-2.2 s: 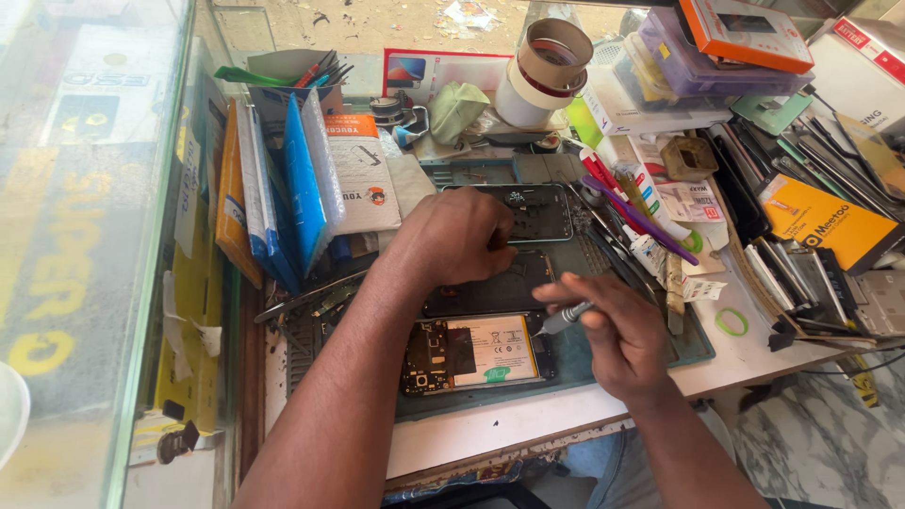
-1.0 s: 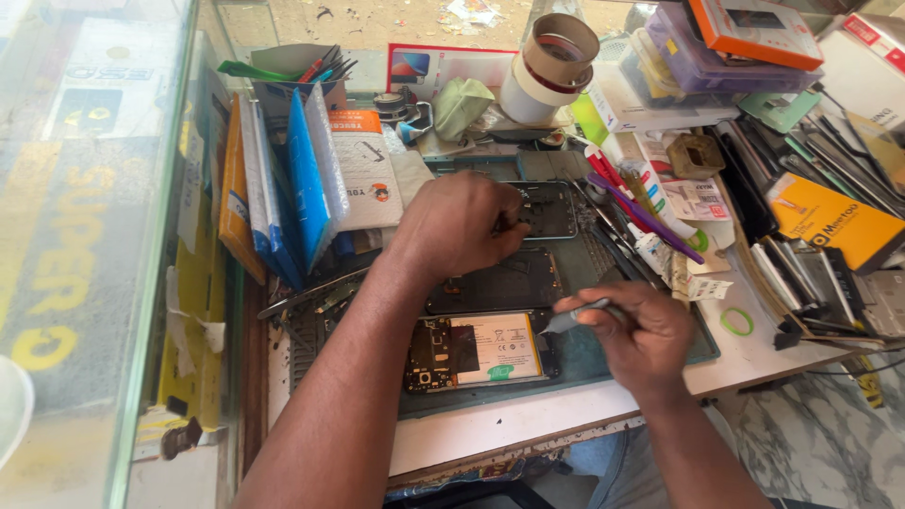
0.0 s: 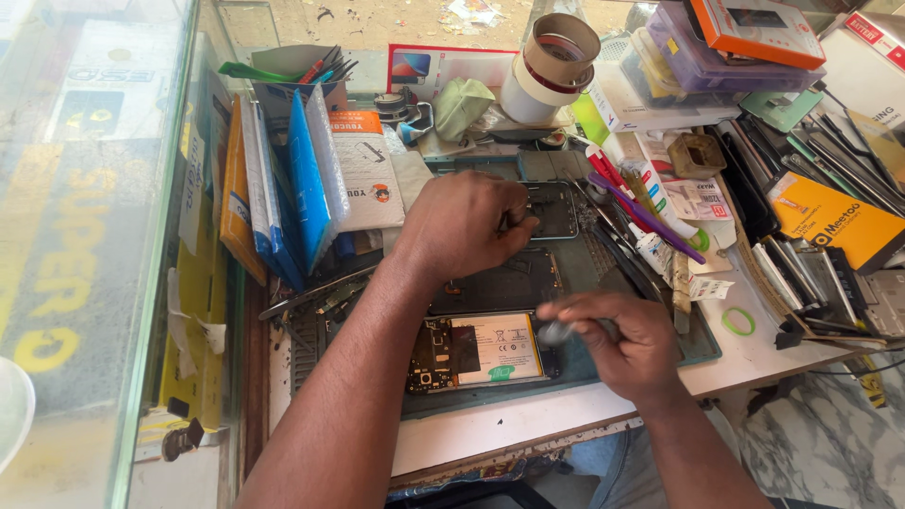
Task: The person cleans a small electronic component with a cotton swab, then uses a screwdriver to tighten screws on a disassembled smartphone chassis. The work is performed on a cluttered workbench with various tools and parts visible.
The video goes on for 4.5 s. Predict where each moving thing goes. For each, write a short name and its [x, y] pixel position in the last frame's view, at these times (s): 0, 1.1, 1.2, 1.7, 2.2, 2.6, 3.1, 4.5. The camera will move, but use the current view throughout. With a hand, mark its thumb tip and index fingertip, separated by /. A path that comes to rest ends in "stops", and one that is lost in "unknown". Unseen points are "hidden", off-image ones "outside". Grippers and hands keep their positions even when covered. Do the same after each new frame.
left hand: [528, 229]/[504, 225] [535, 237]/[512, 231] [534, 236]/[515, 231] [572, 261]/[544, 256] [574, 457]/[531, 455] [497, 474]/[481, 465] outside outside/[784, 473]
right hand: [570, 325]/[564, 316] [496, 469]/[499, 452] [495, 469]/[497, 449] [506, 445]/[513, 431] [538, 449]/[546, 445] [547, 456]/[550, 446] outside [599, 440]/[604, 431]

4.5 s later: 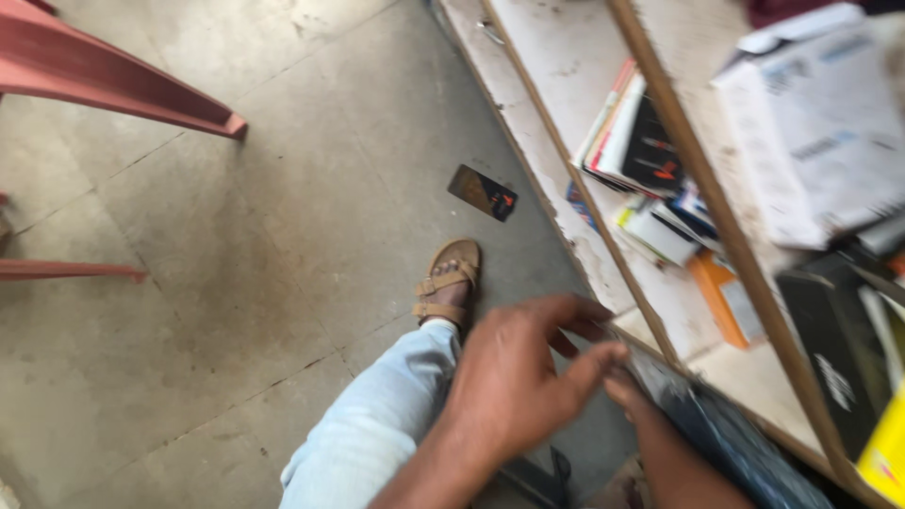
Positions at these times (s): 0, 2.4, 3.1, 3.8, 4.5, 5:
small grey precision screwdriver: hidden [619, 303] [566, 228] [561, 220] [547, 215] [561, 211]
right hand: [578, 366]/[589, 361] [610, 307]/[612, 279] [559, 236]/[558, 216] [557, 230]/[556, 210] [540, 229]/[538, 213] [547, 224]/[553, 208]

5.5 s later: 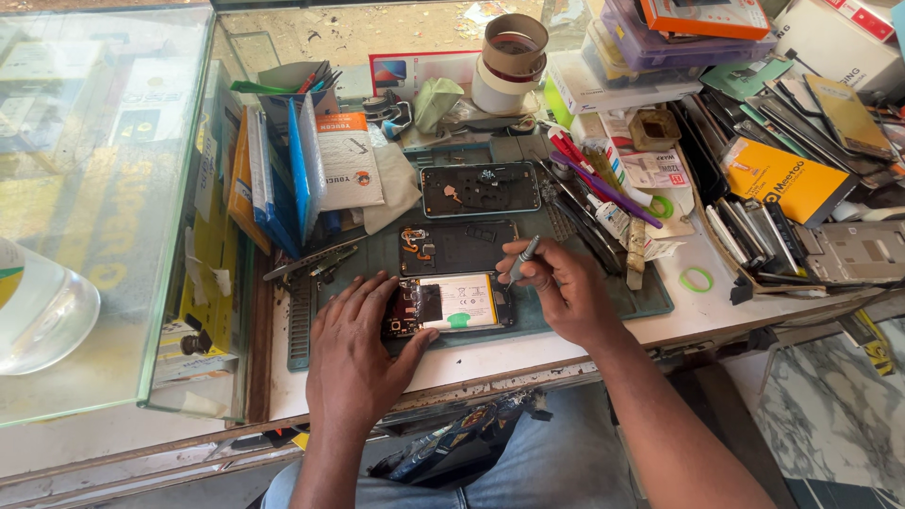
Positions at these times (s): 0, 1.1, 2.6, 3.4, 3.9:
small grey precision screwdriver: [522, 260] [521, 274] [520, 274] [521, 290] [516, 293]
right hand: [522, 266]/[509, 250] [517, 284]/[513, 272] [524, 279]/[508, 270] [514, 304]/[511, 286] [508, 310]/[514, 292]

